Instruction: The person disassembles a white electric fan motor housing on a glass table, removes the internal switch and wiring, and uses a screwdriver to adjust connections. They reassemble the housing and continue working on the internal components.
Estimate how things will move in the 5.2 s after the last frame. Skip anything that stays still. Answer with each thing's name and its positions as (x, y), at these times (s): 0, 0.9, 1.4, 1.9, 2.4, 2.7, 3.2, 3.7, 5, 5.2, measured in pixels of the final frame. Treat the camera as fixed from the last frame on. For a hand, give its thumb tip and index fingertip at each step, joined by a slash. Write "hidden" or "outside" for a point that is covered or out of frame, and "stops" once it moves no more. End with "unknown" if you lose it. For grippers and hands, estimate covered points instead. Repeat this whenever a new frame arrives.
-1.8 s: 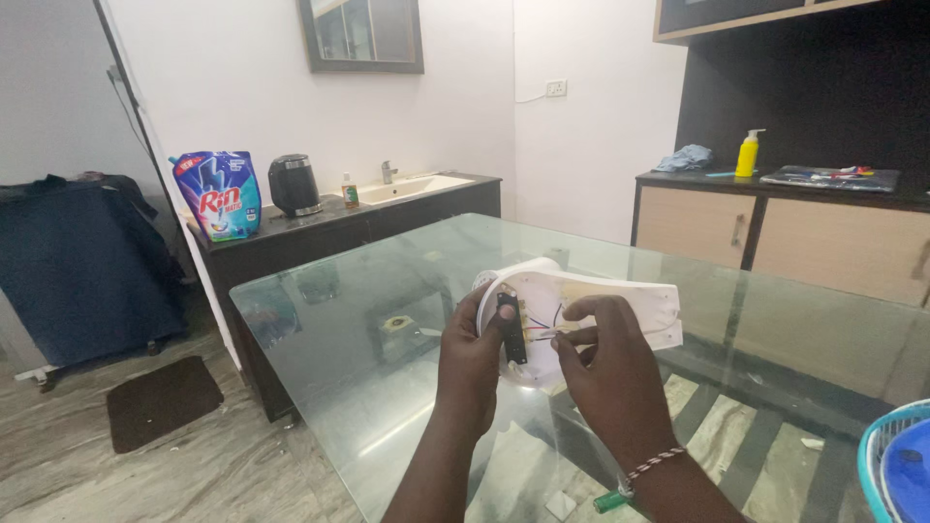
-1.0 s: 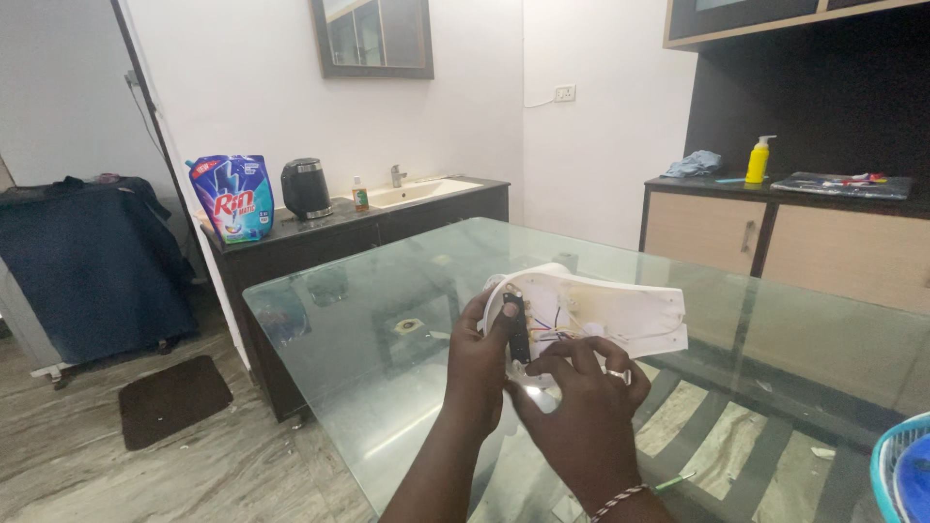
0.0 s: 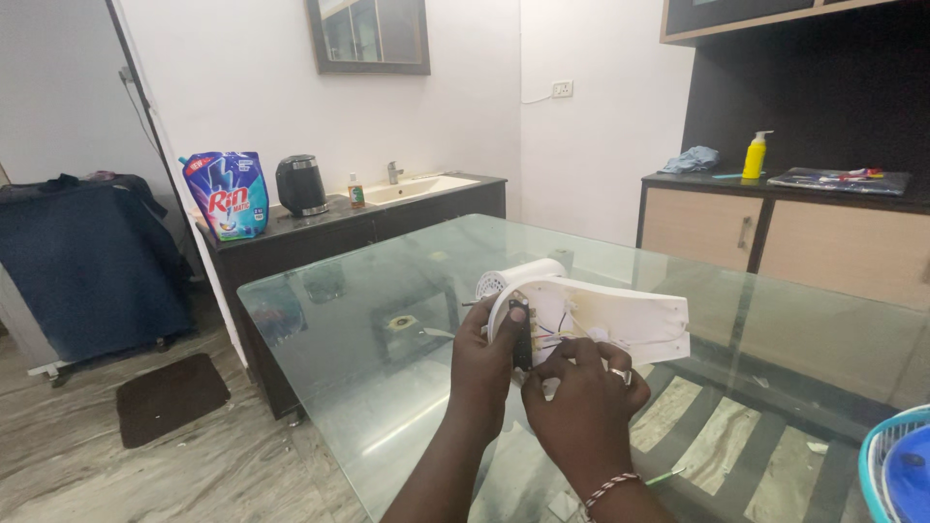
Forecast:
white fan motor housing: (577, 318) (573, 321) (575, 322) (561, 334) (567, 348) (559, 349) stops
left hand: (518, 310)/(520, 300) (519, 319)/(519, 305) (523, 326)/(510, 306) (528, 341)/(507, 318) (533, 354)/(507, 324) (531, 357)/(509, 328) (530, 363)/(511, 334) stops
right hand: (532, 383)/(538, 378) (525, 391)/(532, 380) (526, 394)/(533, 384) (564, 422)/(563, 405) (661, 480)/(651, 461) (751, 517)/(739, 502) outside outside/(724, 514) outside/(686, 486) (670, 518)/(674, 496)

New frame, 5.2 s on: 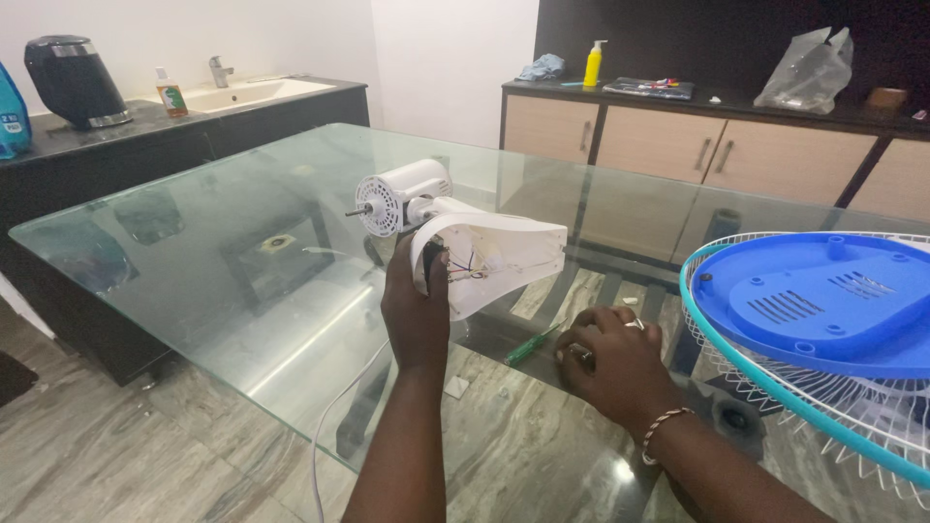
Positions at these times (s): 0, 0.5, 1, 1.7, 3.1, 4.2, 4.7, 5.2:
white fan motor housing: (466, 243) (468, 241) (463, 239) (465, 243) (458, 213) (444, 215) (453, 175) (514, 159)
small metal screw: (565, 342) (559, 313) (505, 292) hidden (432, 237) (429, 239) (410, 193) (394, 163)
left hand: (441, 257)/(418, 232) (442, 254)/(419, 230) (439, 256)/(415, 233) (440, 258)/(414, 232) (436, 249)/(416, 229) (433, 251)/(411, 228) (417, 201)/(399, 183) (401, 148)/(381, 138)
right hand: (563, 361)/(564, 346) (556, 317)/(564, 318) (510, 292)/(503, 290) (458, 363)/(447, 346) (437, 245)/(442, 239) (429, 238)/(469, 221) (418, 191)/(421, 184) (399, 131)/(407, 141)

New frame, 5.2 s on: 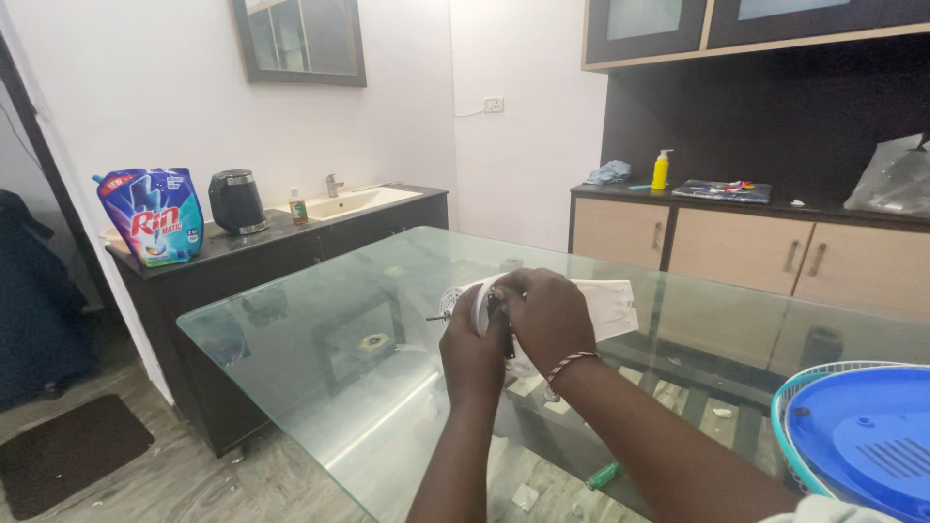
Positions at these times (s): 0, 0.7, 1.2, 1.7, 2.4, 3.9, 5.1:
white fan motor housing: (589, 308) (529, 328) (516, 325) (514, 326) (509, 330) (527, 295) (514, 296)
green-handled screwdriver: (606, 474) (606, 474) (606, 474) (606, 474) (606, 474) hidden (499, 223)
small metal screw: (494, 307) (479, 276) (475, 273) (477, 272) (475, 274) hidden hidden
left hand: (500, 299)/(484, 286) (489, 288)/(468, 269) (479, 274)/(465, 270) (474, 271)/(462, 268) (473, 275)/(463, 270) (465, 259)/(451, 258) (462, 257)/(451, 256)
right hand: (500, 287)/(504, 291) (483, 274)/(486, 274) (479, 270)/(486, 269) (483, 269)/(483, 267) (483, 273)/(481, 270) (600, 484)/(601, 477) (513, 213)/(513, 193)

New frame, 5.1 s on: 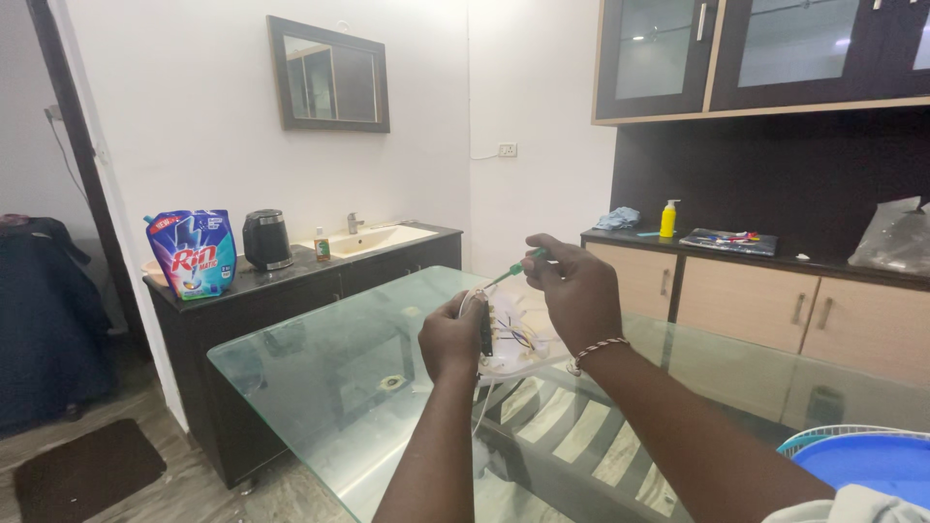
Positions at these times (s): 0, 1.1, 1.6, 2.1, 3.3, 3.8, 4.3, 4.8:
green-handled screwdriver: (516, 269) (509, 270) (490, 265) (498, 265) (496, 269) (490, 266) stops
right hand: (528, 261)/(528, 242) (518, 261)/(517, 243) (484, 254)/(486, 240) (498, 248)/(499, 237) (501, 254)/(492, 239) (490, 255)/(483, 236) stops

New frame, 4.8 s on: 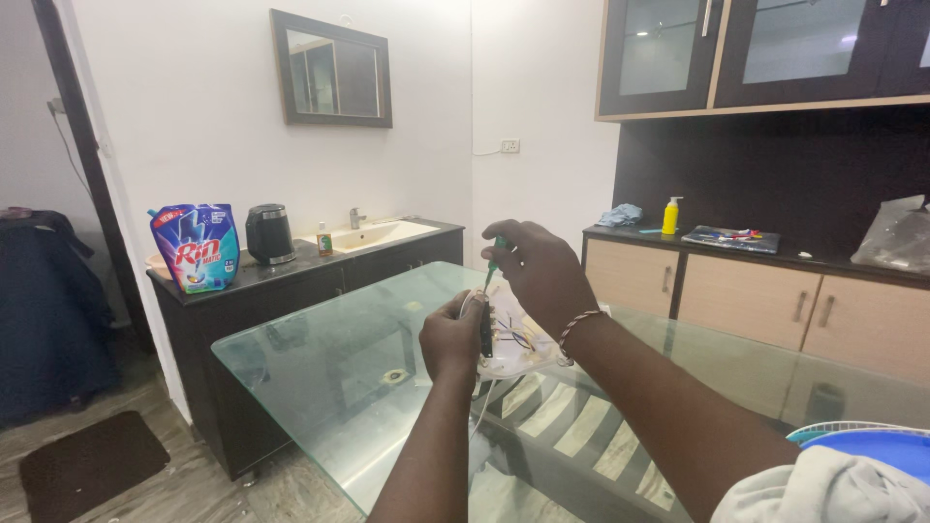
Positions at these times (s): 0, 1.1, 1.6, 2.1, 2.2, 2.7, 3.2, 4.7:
green-handled screwdriver: (494, 261) (501, 274) (498, 272) (501, 268) (500, 269) (495, 268) (487, 282) (487, 291)
right hand: (489, 252)/(488, 234) (508, 265)/(491, 252) (509, 261)/(490, 246) (510, 259)/(492, 243) (511, 258)/(494, 243) (505, 262)/(487, 252) (495, 276)/(496, 270) (491, 283)/(514, 281)

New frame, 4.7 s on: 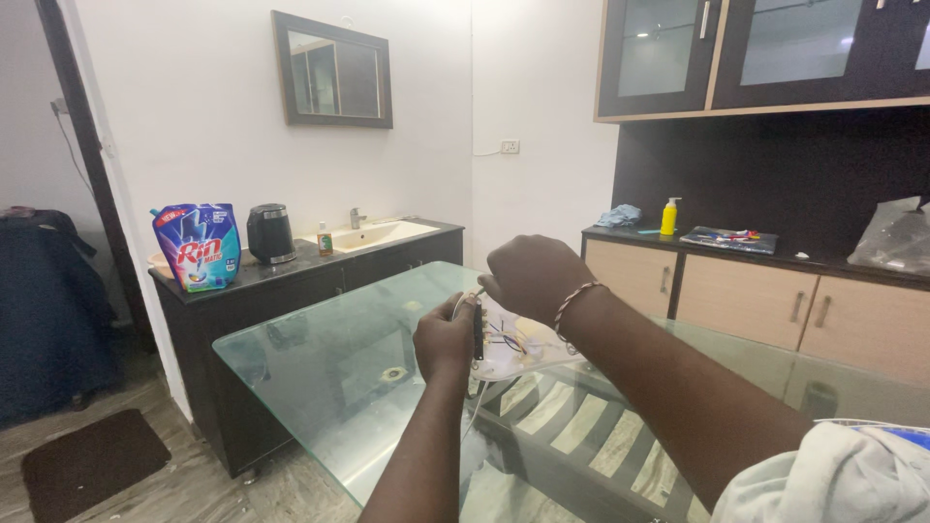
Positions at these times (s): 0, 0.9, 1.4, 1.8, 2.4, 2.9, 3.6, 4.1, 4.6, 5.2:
green-handled screwdriver: (482, 289) (481, 293) (484, 294) (487, 296) (485, 299) (484, 301) (487, 303) (488, 305) (501, 295) (505, 292)
right hand: (486, 280)/(509, 279) (481, 274)/(507, 287) (479, 283)/(501, 282) (486, 271)/(509, 281) (475, 290)/(494, 286) (484, 283)/(494, 285) (497, 285)/(507, 286) (510, 303)/(507, 305) (503, 298)/(504, 290) (508, 292)/(509, 290)

